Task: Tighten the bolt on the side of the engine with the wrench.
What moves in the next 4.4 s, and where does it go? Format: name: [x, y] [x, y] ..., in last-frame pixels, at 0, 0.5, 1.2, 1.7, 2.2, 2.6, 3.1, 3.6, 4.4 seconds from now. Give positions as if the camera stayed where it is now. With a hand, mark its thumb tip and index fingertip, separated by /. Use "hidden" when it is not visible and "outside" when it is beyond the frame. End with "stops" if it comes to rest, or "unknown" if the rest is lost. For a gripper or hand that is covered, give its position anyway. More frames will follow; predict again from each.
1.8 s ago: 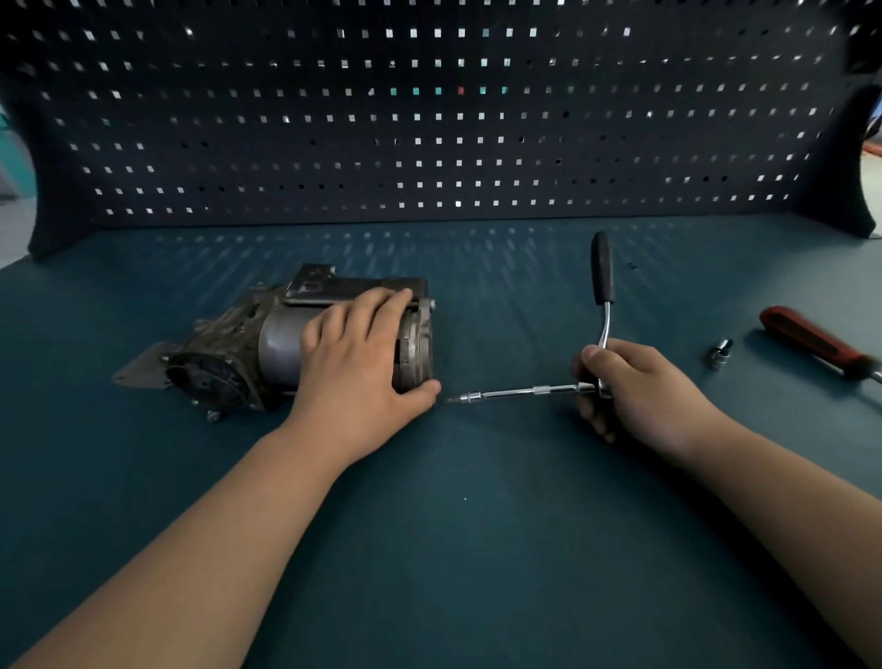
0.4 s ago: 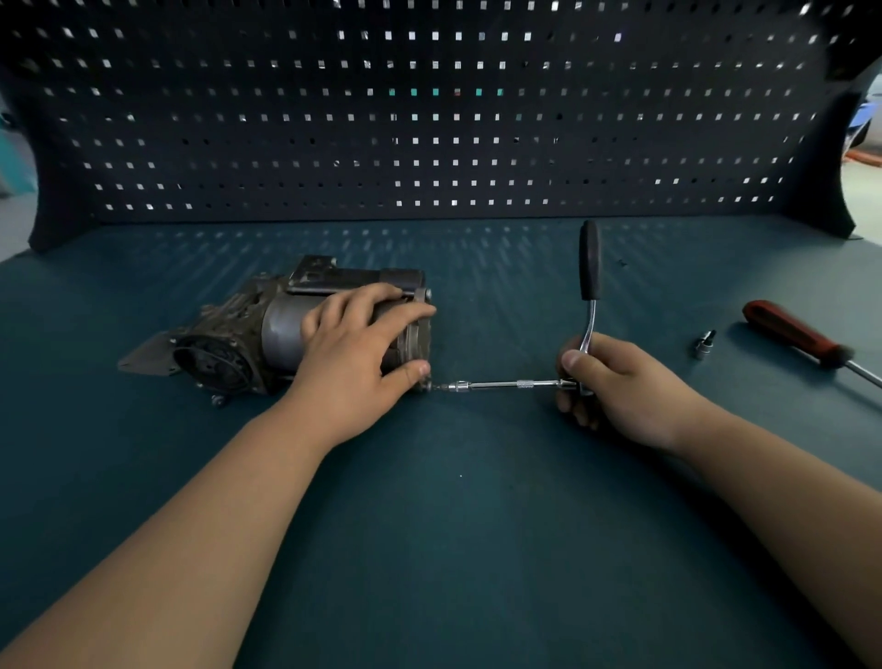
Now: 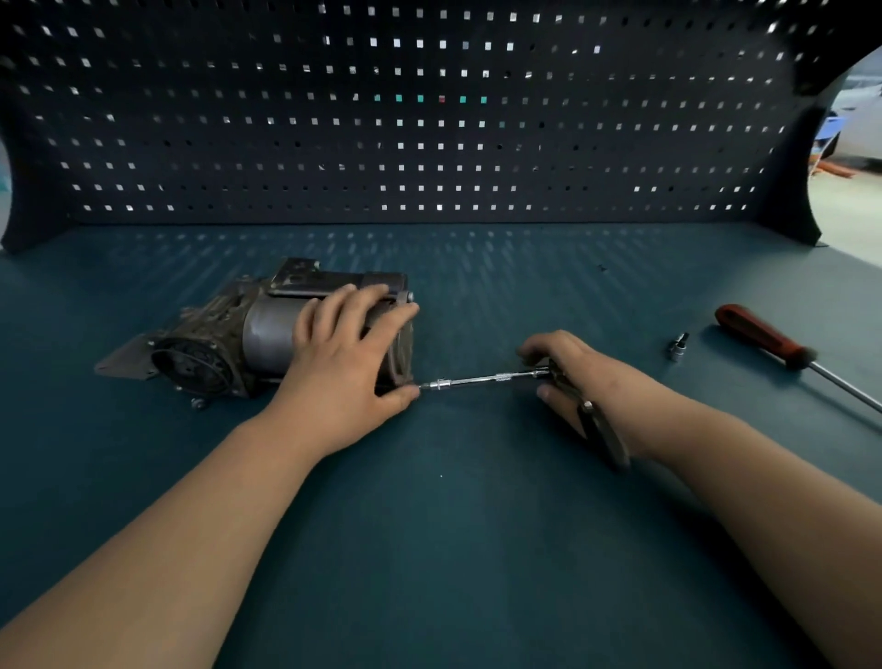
ratchet wrench with black handle and extension bar: [557, 375] [562, 352] [560, 382] [559, 356] [568, 375] [559, 359] [560, 362] [560, 360] [561, 386]
left hand: [417, 390]/[414, 307] [540, 391]/[513, 391] [539, 392]/[515, 391] [529, 387]/[513, 393] [528, 381]/[509, 394] [527, 387]/[516, 387] [526, 384]/[514, 388] [531, 393]/[515, 385] [530, 390]/[506, 399]
right hand: [538, 386]/[518, 354] [544, 360]/[539, 382] [544, 401]/[542, 374] [542, 362]/[551, 397] [544, 399]/[539, 380] [543, 379]/[547, 383] [545, 388]/[542, 379] [541, 377]/[545, 388] [536, 406]/[544, 397]

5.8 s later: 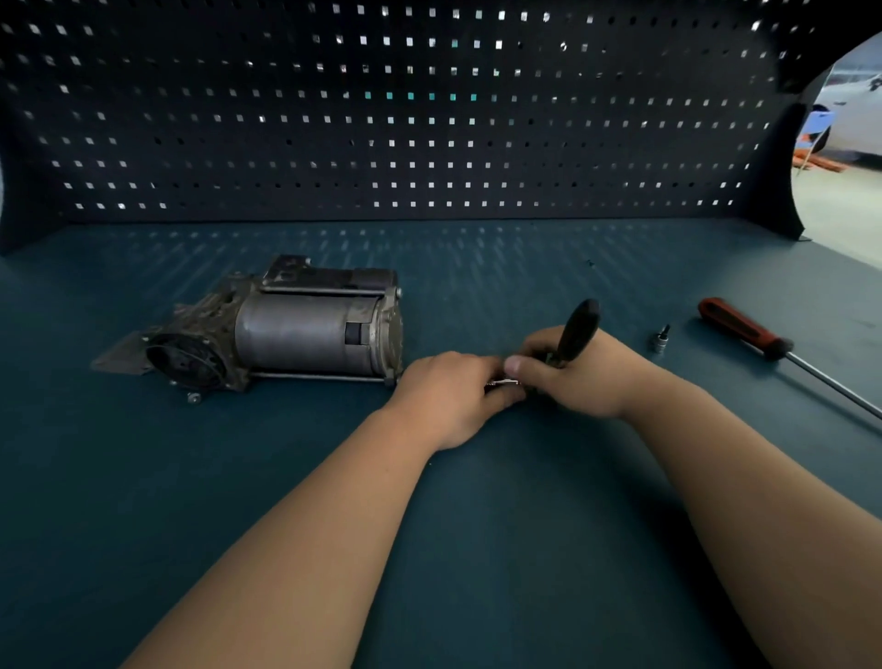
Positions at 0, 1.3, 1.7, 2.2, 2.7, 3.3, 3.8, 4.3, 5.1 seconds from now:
ratchet wrench with black handle and extension bar: [554, 359] [539, 359] [545, 332] [556, 354] [541, 367] [546, 376] [538, 369] [556, 356] [540, 371]
left hand: [525, 385]/[505, 376] [512, 375]/[491, 371] [512, 373]/[483, 385] [515, 376]/[492, 377] [513, 387]/[494, 381] [509, 375]/[493, 384] [507, 378]/[496, 376] [507, 378]/[494, 384] [509, 380]/[494, 385]
right hand: [507, 357]/[517, 374] [520, 306]/[515, 349] [516, 337]/[531, 352] [508, 344]/[513, 366] [523, 311]/[514, 358] [520, 396]/[514, 378] [514, 318]/[531, 378] [510, 354]/[536, 379] [524, 348]/[523, 368]

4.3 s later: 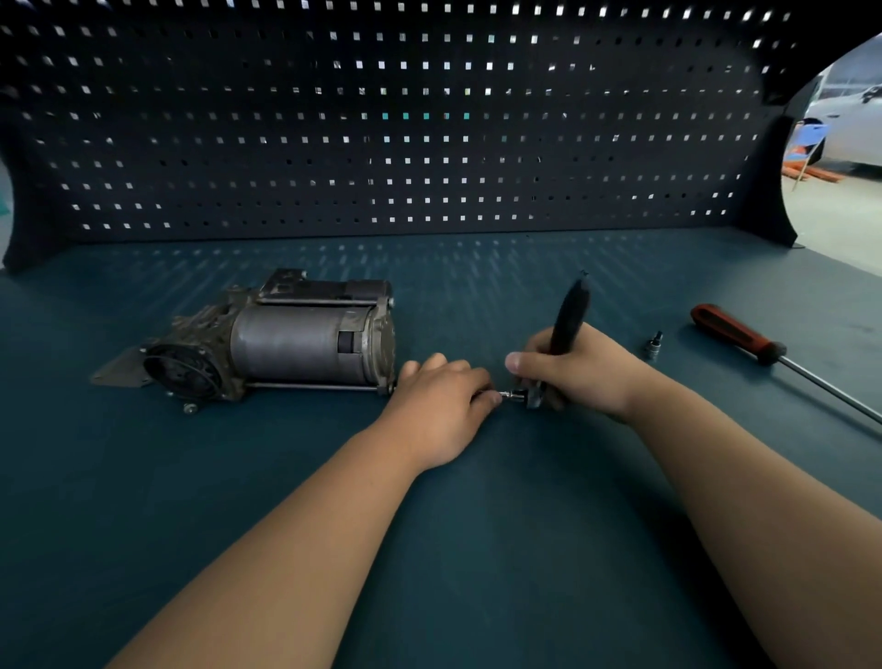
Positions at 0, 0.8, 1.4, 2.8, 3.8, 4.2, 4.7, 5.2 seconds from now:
ratchet wrench with black handle and extension bar: [547, 361] [532, 376] [541, 396] [536, 374] [540, 378] [532, 378] [547, 358] [543, 364]
right hand: [501, 360]/[527, 384] [517, 355]/[516, 374] [532, 435]/[509, 430] [523, 360]/[507, 358] [527, 395]/[510, 382] [519, 347]/[536, 386] [527, 372]/[531, 376] [533, 370]/[527, 372]

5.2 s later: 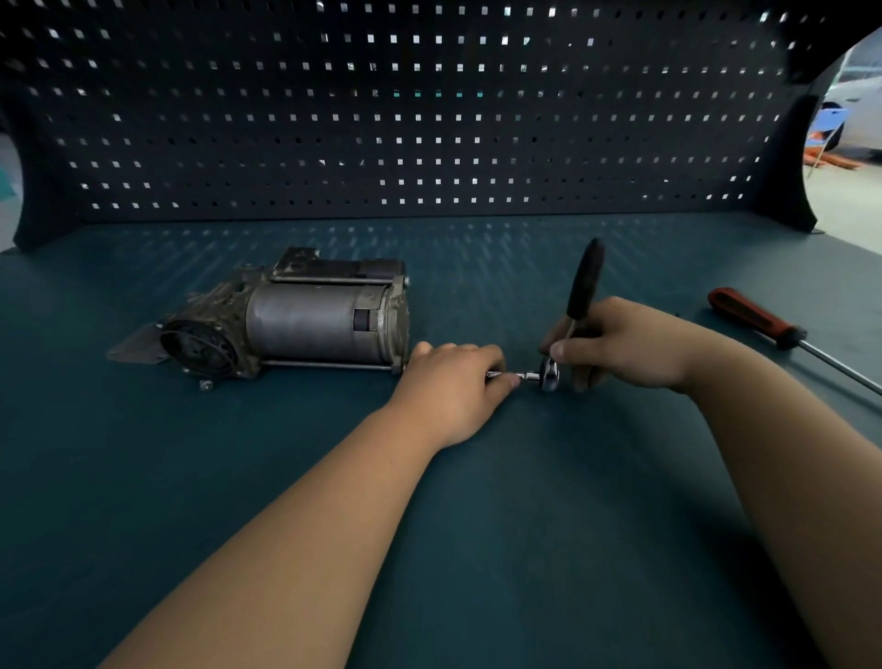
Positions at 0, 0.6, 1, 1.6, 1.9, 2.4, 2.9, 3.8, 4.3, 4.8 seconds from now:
ratchet wrench with black handle and extension bar: [560, 345] [546, 355] [559, 362] [548, 360] [547, 349] [556, 345] [549, 359] [548, 337] stops
left hand: [515, 369]/[496, 372] [516, 367]/[491, 375] [516, 367]/[496, 373] [521, 370]/[496, 373] [519, 367]/[502, 375] [519, 366]/[497, 376] [524, 369]/[485, 383] [412, 336]/[373, 262] [418, 361]/[429, 342] [432, 365]/[427, 364]
right hand: [550, 351]/[543, 353] [538, 331]/[550, 355] [551, 382]/[549, 364] [530, 329]/[547, 364] [532, 321]/[553, 351] [510, 351]/[529, 368] [522, 314]/[537, 358] [513, 346]/[526, 390] [511, 362]/[508, 357] [513, 330]/[520, 378]

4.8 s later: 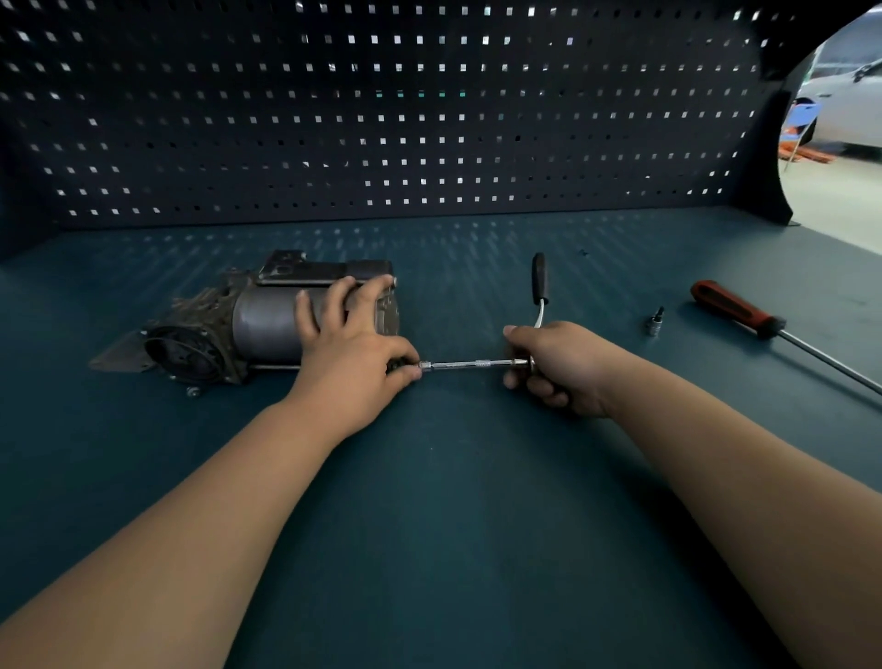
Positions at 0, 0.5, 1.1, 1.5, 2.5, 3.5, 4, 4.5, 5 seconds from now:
ratchet wrench with black handle and extension bar: [535, 334] [537, 331] [522, 302] [533, 323] [533, 332] [537, 335] [533, 327] [528, 322] [529, 330]
left hand: [422, 364]/[417, 364] [425, 340]/[418, 340] [429, 338]/[417, 335] [429, 336]/[415, 338] [425, 351]/[415, 349] [433, 354]/[416, 353] stops
right hand: [501, 328]/[509, 375] [520, 344]/[504, 333] [513, 301]/[520, 336] [520, 335]/[512, 325] [522, 342]/[515, 334] [531, 341]/[516, 341] [523, 320]/[511, 304] [522, 336]/[526, 351] [520, 312]/[520, 354]

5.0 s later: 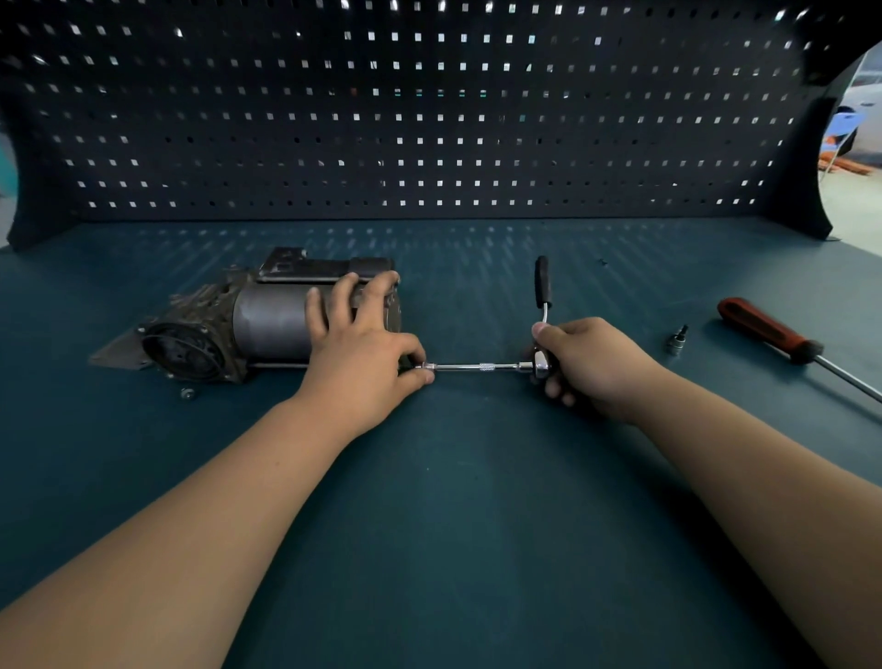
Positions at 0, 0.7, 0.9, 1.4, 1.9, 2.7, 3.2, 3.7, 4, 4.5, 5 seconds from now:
right hand: [531, 325]/[529, 369] [526, 369]/[513, 359] [523, 356]/[518, 361] [522, 331]/[526, 369] [524, 372]/[513, 359] [523, 326]/[521, 365] [521, 388]/[508, 380] [517, 347]/[516, 355] [523, 327]/[513, 368] [518, 378]/[497, 373] [518, 329]/[515, 355]

